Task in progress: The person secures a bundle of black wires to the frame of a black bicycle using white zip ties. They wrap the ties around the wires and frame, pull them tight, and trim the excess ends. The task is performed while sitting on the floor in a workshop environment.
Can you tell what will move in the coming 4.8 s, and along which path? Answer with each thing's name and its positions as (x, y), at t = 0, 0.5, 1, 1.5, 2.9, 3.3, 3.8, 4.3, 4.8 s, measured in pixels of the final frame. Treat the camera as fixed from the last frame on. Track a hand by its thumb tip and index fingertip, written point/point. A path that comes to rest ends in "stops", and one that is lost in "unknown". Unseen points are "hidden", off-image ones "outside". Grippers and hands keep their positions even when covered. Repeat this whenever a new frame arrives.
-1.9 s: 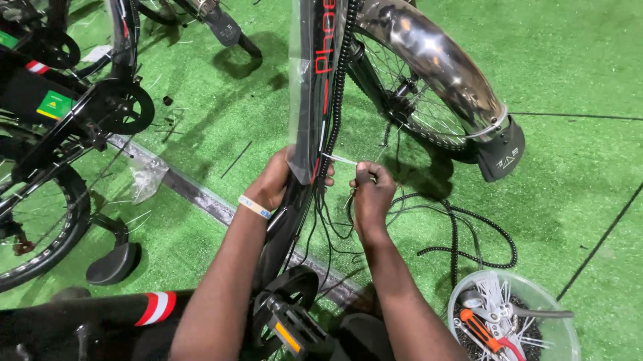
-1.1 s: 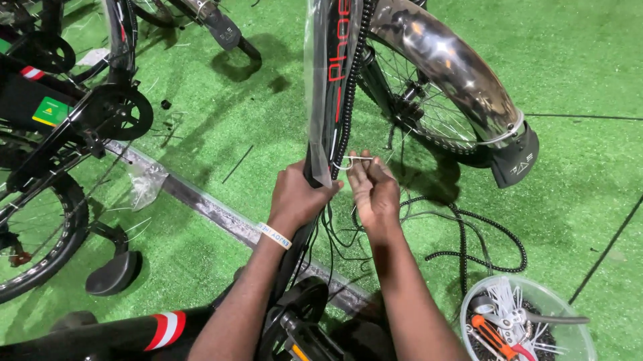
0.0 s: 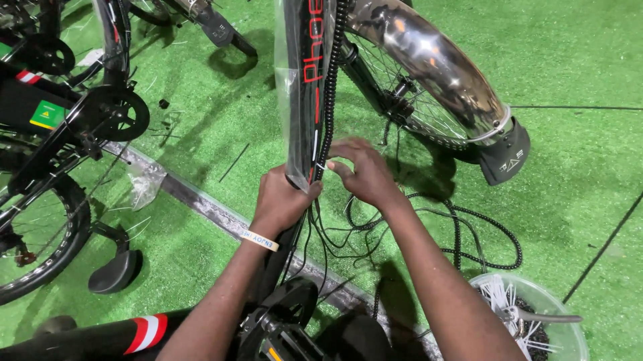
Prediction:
left hand: (322, 188)/(309, 186) (324, 189)/(310, 187) (323, 187)/(309, 185) (325, 189)/(310, 186) (325, 184)/(308, 174) (328, 188)/(312, 183) stops
right hand: (332, 165)/(326, 161) (337, 176)/(336, 181) (346, 159)/(347, 163) (330, 165)/(326, 170) (342, 174)/(332, 166) (334, 145)/(333, 130) (339, 175)/(330, 154) (345, 165)/(336, 173) (338, 161)/(321, 157)

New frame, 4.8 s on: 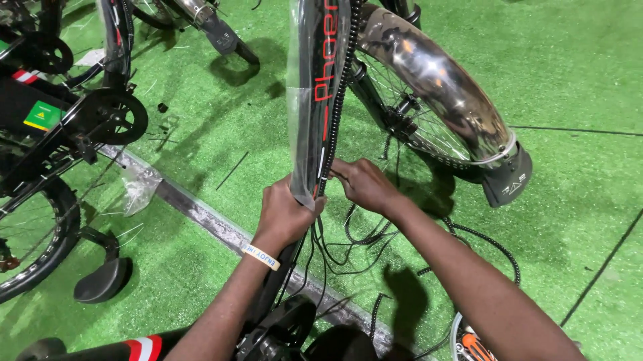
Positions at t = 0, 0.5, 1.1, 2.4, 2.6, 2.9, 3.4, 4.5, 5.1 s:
white zip tie: (325, 178) (325, 182) (322, 175) (341, 172) stops
bundle of thin black wires: (320, 243) (317, 242) (313, 241) (312, 248) (311, 252) (306, 259) (317, 236) (320, 248) (324, 224)
left hand: (326, 201)/(312, 198) (328, 200)/(310, 198) (319, 200)/(307, 197) (278, 173)/(306, 194) (273, 164)/(302, 199) (276, 163)/(302, 194) (281, 168)/(308, 196) (307, 199)/(309, 205) (303, 203)/(305, 204)
right hand: (342, 176)/(325, 172) (344, 184)/(337, 196) (336, 175)/(319, 175) (330, 219)/(335, 216) (325, 248)/(331, 231) (302, 283)/(312, 284) (384, 231)/(388, 227) (329, 221)/(329, 221) (373, 189)/(380, 194)

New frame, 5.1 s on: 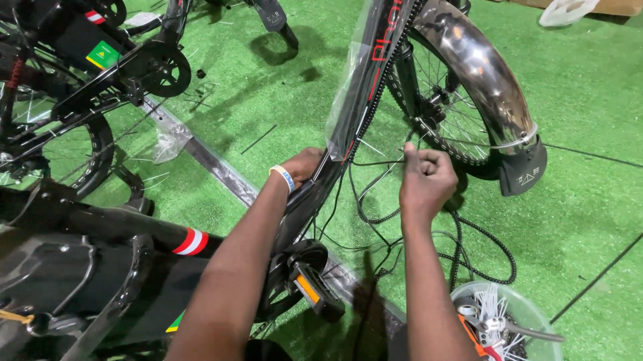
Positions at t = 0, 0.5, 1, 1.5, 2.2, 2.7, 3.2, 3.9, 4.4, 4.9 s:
bundle of thin black wires: (355, 175) (346, 200) (344, 208) (350, 182) (340, 195) (344, 187) (344, 196) (331, 202) (322, 209) (326, 206)
left hand: (332, 164)/(332, 167) (340, 164)/(339, 177) (331, 177)/(338, 186) (326, 146)/(312, 160) (305, 173)/(304, 176) (296, 179)/(301, 182) (294, 183)/(302, 181) (295, 175)/(301, 179) stops
right hand: (404, 148)/(409, 154) (343, 184)/(352, 180) (339, 187)/(342, 185) (390, 168)/(391, 176) (308, 209)/(306, 216) (374, 180)/(374, 187) (375, 195)/(377, 190) (336, 190)/(331, 190) (309, 192)/(304, 204) (332, 179)/(328, 191)

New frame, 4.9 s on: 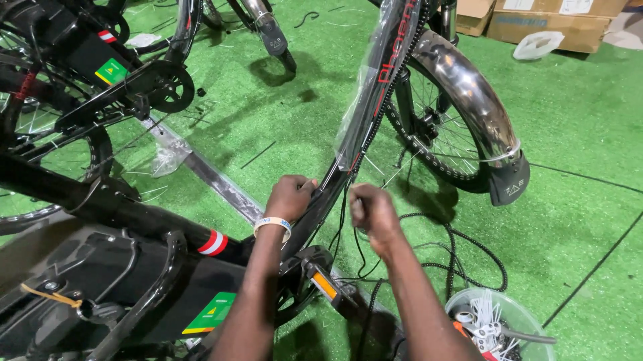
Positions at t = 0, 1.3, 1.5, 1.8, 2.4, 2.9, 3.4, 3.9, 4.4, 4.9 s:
white zip tie: hidden hidden hidden hidden hidden hidden (463, 215) (353, 219) (352, 217) (346, 216)
bundle of thin black wires: (348, 211) (342, 204) (344, 226) (344, 218) (337, 213) (340, 215) (342, 222) (346, 221) stops
left hand: (314, 184)/(317, 190) (318, 203)/(312, 191) (317, 205)/(313, 192) (317, 204)/(312, 192) (308, 200)/(302, 184) (311, 205)/(305, 188) (312, 208)/(313, 194) (315, 215)/(318, 198) (312, 219)/(318, 201) (317, 218)/(315, 207)
right hand: (353, 185)/(350, 197) (291, 251)/(289, 249) (324, 229)/(318, 226) (412, 225)/(410, 214) (457, 272)/(454, 270) (453, 276)/(454, 278) (481, 202)/(481, 211) (393, 234)/(388, 227) (393, 231)/(383, 225) (376, 237)/(368, 230)

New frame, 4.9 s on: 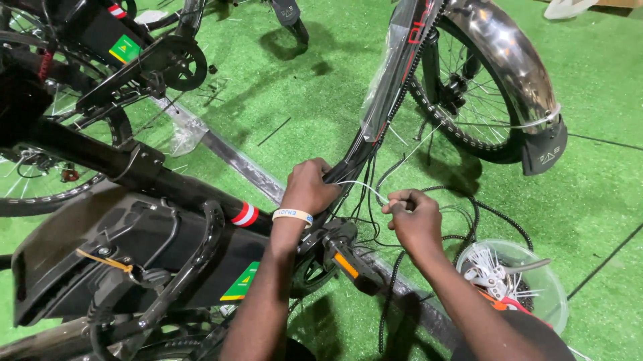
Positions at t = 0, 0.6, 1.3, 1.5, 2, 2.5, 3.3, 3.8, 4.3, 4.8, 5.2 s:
white zip tie: (364, 186) (360, 201) (350, 202) (350, 201) (338, 188) (338, 181) (338, 170) (343, 188) (342, 185) (339, 173) (339, 173)
bundle of thin black wires: (366, 196) (362, 190) (365, 183) (365, 182) (369, 173) (368, 173) (358, 194) (362, 181) (357, 200) (349, 198) (347, 199)
left hand: (335, 189)/(332, 178) (333, 188)/(326, 180) (331, 188)/(325, 177) (331, 190)/(324, 176) (337, 191)/(310, 157) (334, 189)/(313, 171) (328, 187)/(324, 170) (329, 187)/(315, 161) (326, 188)/(319, 159) (329, 187)/(329, 168) (327, 186)/(329, 167)
right hand: (395, 205)/(387, 199) (370, 211)/(368, 216) (368, 204)/(361, 218) (363, 202)/(355, 214) (339, 191)/(331, 201) (342, 187)/(331, 200) (340, 172)/(349, 162) (370, 188)/(370, 194) (360, 170)/(365, 175) (349, 165)/(351, 161) (349, 167)/(351, 163)

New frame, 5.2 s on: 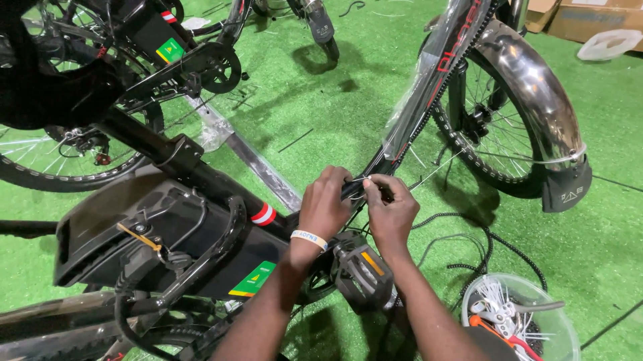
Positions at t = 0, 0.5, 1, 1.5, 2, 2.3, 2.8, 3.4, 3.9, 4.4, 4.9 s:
white zip tie: (358, 187) (356, 183) (358, 191) (355, 195) (350, 181) (345, 180) (356, 183) (356, 171) (355, 178) stops
bundle of thin black wires: (362, 214) (363, 219) (369, 221) (383, 186) (362, 219) (366, 220) (388, 177) (374, 205) (376, 185) (381, 172) (374, 175)
left hand: (344, 198)/(348, 180) (342, 197)/(348, 180) (344, 198)/(350, 181) (345, 198)/(343, 181) (346, 198)/(336, 184) (346, 197)/(338, 183) (349, 192)/(340, 180) (345, 189)/(342, 178) (349, 189)/(343, 179) (361, 187)/(344, 178) (356, 190)/(344, 176)
right hand: (368, 182)/(370, 179) (356, 189)/(359, 182) (363, 182)/(362, 190) (371, 205)/(369, 212) (358, 170)/(356, 178) (352, 166)/(352, 176) (371, 199)/(368, 209) (383, 179)/(379, 188) (388, 184)/(387, 188) (366, 192)/(363, 191) (365, 186)/(358, 191)

